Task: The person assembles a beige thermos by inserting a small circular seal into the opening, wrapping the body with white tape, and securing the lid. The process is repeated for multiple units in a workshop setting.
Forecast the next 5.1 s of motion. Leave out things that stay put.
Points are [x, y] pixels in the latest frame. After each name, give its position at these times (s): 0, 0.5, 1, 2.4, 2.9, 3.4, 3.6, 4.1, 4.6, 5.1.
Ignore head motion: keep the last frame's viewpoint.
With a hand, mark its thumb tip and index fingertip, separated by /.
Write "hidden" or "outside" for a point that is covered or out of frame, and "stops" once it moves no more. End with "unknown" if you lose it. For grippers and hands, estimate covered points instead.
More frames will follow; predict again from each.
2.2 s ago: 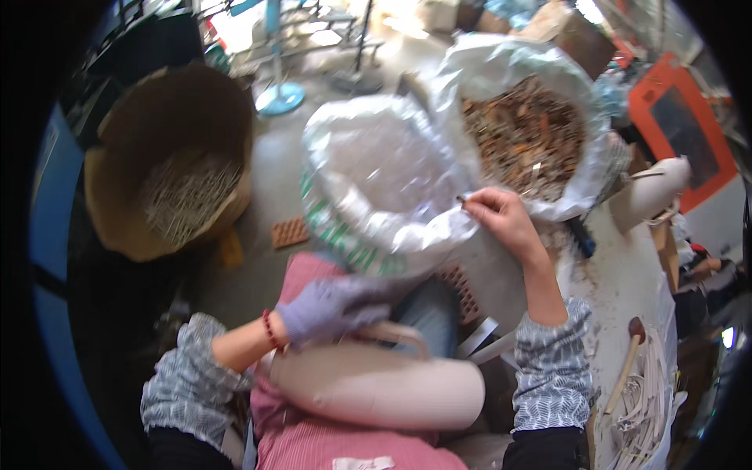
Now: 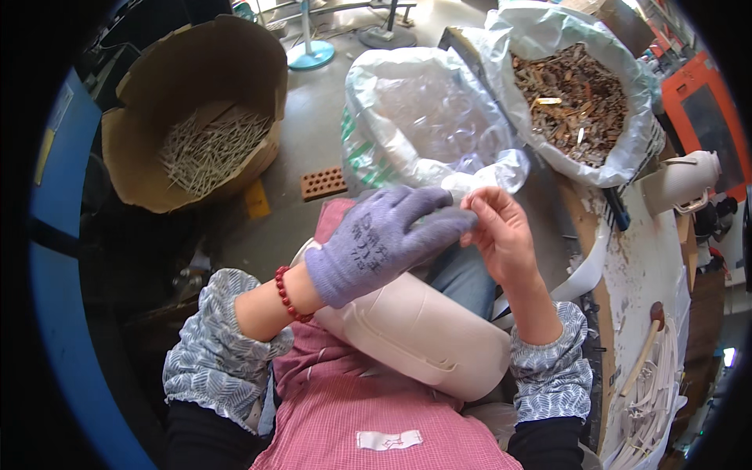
beige thermos body: [411, 329] [389, 323] [381, 313] [563, 313] [471, 302] [444, 274] [460, 194] [317, 153] [393, 212] [390, 243]
small gold label plate: hidden [407, 329] [392, 350] [600, 278] [522, 285] [499, 235] [491, 116] [287, 72] [339, 125] [361, 159]
wooden-handled mallet: [646, 343] [646, 343] [646, 343] [632, 285] [638, 294] stops
beige round base cap: hidden hidden hidden hidden hidden hidden [544, 431] [377, 367] [538, 218] [522, 265]
left hand: [430, 244]/[457, 218] [379, 355]/[398, 316] [358, 368]/[386, 334] [556, 205]/[548, 209] [517, 189]/[518, 188] [422, 128]/[433, 130] [362, 67]/[377, 75] [172, 134]/[194, 134] [239, 188]/[266, 187] [276, 220]/[284, 210]
right hand: [478, 197]/[474, 185] [416, 338]/[411, 325] [398, 369]/[398, 342] [620, 289]/[634, 278] [548, 440]/[541, 442] [513, 436]/[526, 431] [550, 435]/[551, 419] [396, 397]/[382, 368] [515, 255]/[535, 227] [489, 315]/[513, 284]

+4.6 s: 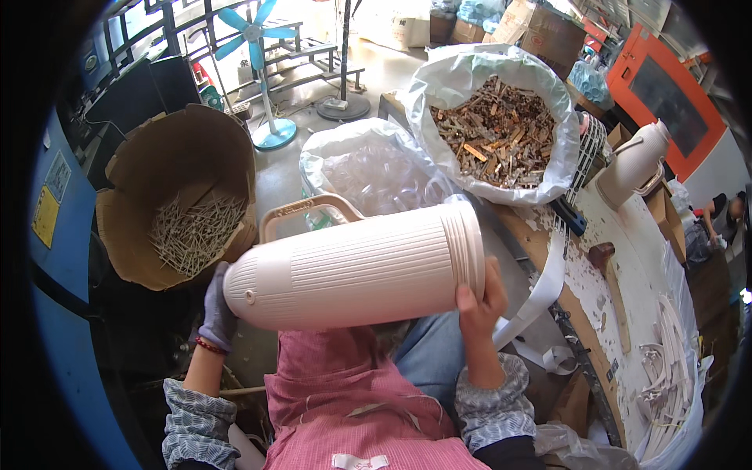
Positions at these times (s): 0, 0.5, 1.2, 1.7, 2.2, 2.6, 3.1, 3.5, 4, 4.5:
beige thermos body: [347, 273] [351, 299] [321, 302] [354, 293] [381, 333] [375, 363] [389, 395] [385, 387] [459, 243] [684, 292]
small gold label plate: [294, 208] [315, 233] hidden hidden hidden hidden hidden hidden hidden hidden
beige round base cap: [466, 253] [443, 295] [398, 340] hidden hidden hidden hidden hidden [396, 355] [633, 309]
beige U-shaped carry handle: hidden hidden hidden hidden [643, 370] [453, 212] [380, 256] [410, 250] [497, 312] hidden
left hand: [224, 266]/[246, 264] [259, 292]/[264, 283] [248, 246]/[259, 219] [361, 256]/[364, 229] [415, 357]/[404, 347] [387, 441]/[378, 426] [348, 367]/[352, 360] [357, 355]/[359, 333] [239, 351]/[241, 337] [243, 441]/[235, 435]
right hand: [451, 289]/[465, 260] [430, 341]/[447, 312] [403, 300]/[379, 310] [639, 363]/[644, 363] [639, 362]/[629, 376] [453, 306]/[449, 285] [428, 335]/[416, 316] [471, 322]/[436, 319] [540, 203]/[525, 206] [708, 291]/[709, 298]

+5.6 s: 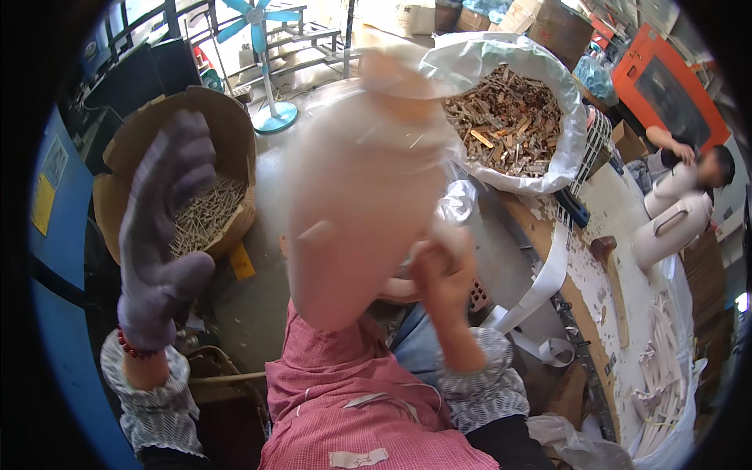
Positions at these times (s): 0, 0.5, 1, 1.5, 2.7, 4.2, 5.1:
beige thermos body: [364, 200] [258, 292] [168, 186] [393, 223] [392, 258] [363, 289] [367, 290]
clear seal ring: hidden hidden [450, 191] [529, 211] hidden hidden hidden
small black sticker: hidden hidden hidden hidden hidden [431, 276] [364, 262]
left hand: [209, 264]/[191, 126] [171, 273]/[166, 254] [152, 153]/[146, 122] [474, 256]/[494, 161] [445, 318]/[491, 277] [349, 234]/[349, 187] [355, 263]/[352, 215]
right hand: [418, 250]/[428, 233] [427, 173]/[428, 168] [447, 194]/[446, 200] [522, 238]/[522, 188] [472, 314]/[472, 309] [443, 275]/[446, 270] [397, 262]/[405, 247]

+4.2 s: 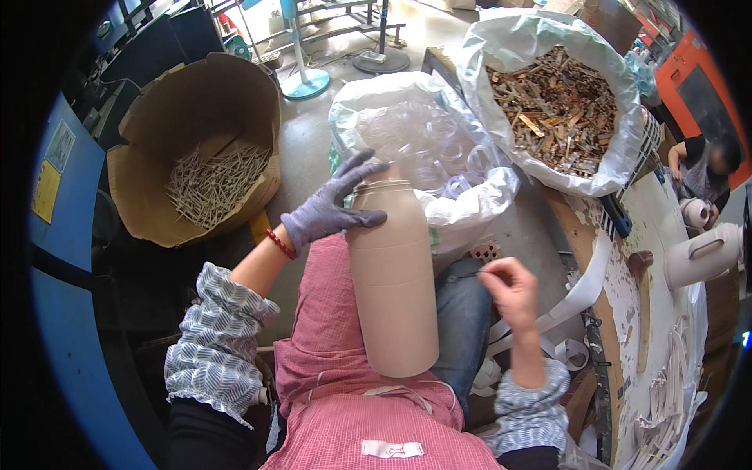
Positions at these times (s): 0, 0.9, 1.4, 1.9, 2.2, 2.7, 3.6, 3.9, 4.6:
beige thermos body: [391, 276] [393, 280] [378, 318] [396, 364] [400, 360] [396, 364] [399, 362] [411, 364] [406, 373]
small black sticker: [468, 274] [397, 253] hidden hidden hidden hidden hidden hidden hidden
small gold label plate: hidden hidden [525, 119] [514, 144] hidden hidden [408, 253] [440, 286] [417, 312]
left hand: [383, 220]/[387, 166] [387, 252]/[388, 198] [328, 294]/[325, 274] [406, 308]/[411, 292] [394, 310]/[402, 279] [383, 319]/[409, 296] [401, 268]/[408, 245] [413, 317]/[427, 285] [400, 332]/[415, 310]
right hand: [480, 274]/[485, 270] [431, 252]/[442, 235] [528, 132]/[524, 126] [506, 173]/[499, 169] [477, 198]/[475, 194] [441, 203]/[447, 197] [419, 257]/[423, 248] [451, 294]/[451, 279] [434, 325]/[428, 309]

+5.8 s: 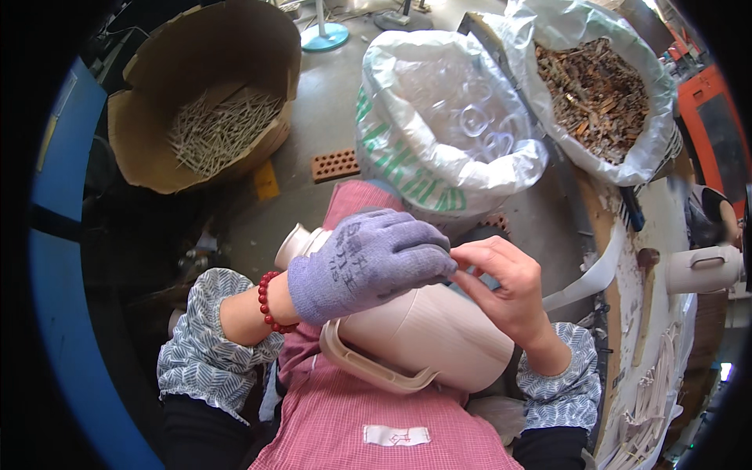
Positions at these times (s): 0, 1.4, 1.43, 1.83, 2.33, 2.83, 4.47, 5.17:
beige thermos body: [411, 327] [482, 355] [489, 355] [515, 380] [485, 296] [487, 235] [370, 252] [491, 250]
small gold label plate: hidden hidden hidden [542, 364] [519, 214] [436, 124] hidden [464, 137]
beige round base cap: hidden hidden hidden hidden [502, 469] [629, 278] [458, 286] [611, 306]
left hand: [420, 285]/[446, 266] [404, 308]/[433, 250] [417, 312]/[446, 257] [499, 296]/[508, 276] [402, 188]/[420, 172] [292, 174]/[313, 174] [219, 209]/[252, 154] [299, 162]/[318, 162]
right hand: [454, 275]/[452, 255] [498, 337]/[501, 307] [500, 338]/[502, 309] [540, 373]/[549, 360] [509, 462]/[522, 454] [595, 320]/[626, 294] [473, 234]/[457, 232] [577, 338]/[600, 316]

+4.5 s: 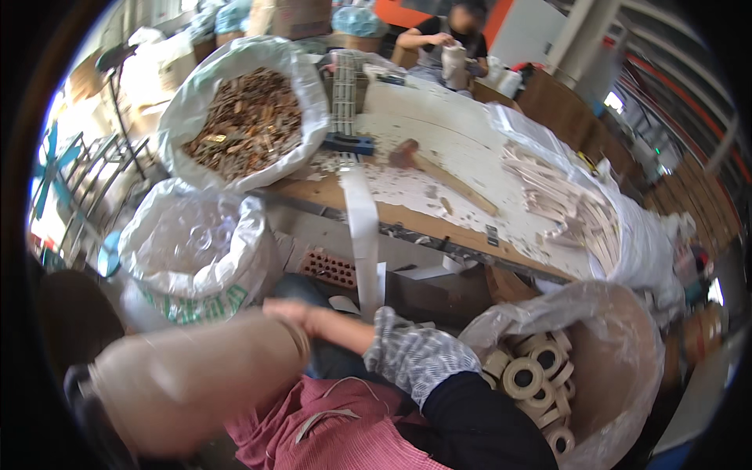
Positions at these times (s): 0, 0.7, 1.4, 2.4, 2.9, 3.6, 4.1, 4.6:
beige thermos body: [194, 376] [243, 310] [194, 313] [212, 321] [218, 342] [233, 297] [247, 334] [255, 341]
small black sticker: hidden hidden hidden [202, 378] [178, 380] [171, 328] hidden hidden
small gold label plate: hidden [174, 270] [117, 286] hidden hidden hidden hidden hidden
beige round base cap: [296, 337] [331, 250] [290, 249] [346, 252] [320, 296] [312, 240] hidden hidden
left hand: [113, 404]/[105, 373] [147, 362]/[156, 353] [101, 389]/[103, 371] [125, 381]/[119, 343] [137, 367]/[132, 350] [153, 338]/[158, 328] [223, 364]/[215, 352] [259, 349]/[258, 329]
right hand: [265, 300]/[258, 310] [333, 295]/[333, 264] [330, 217]/[281, 211] [337, 204]/[312, 221] [348, 209]/[301, 170] [327, 290]/[311, 244] [558, 210]/[572, 221] [573, 198]/[587, 204]

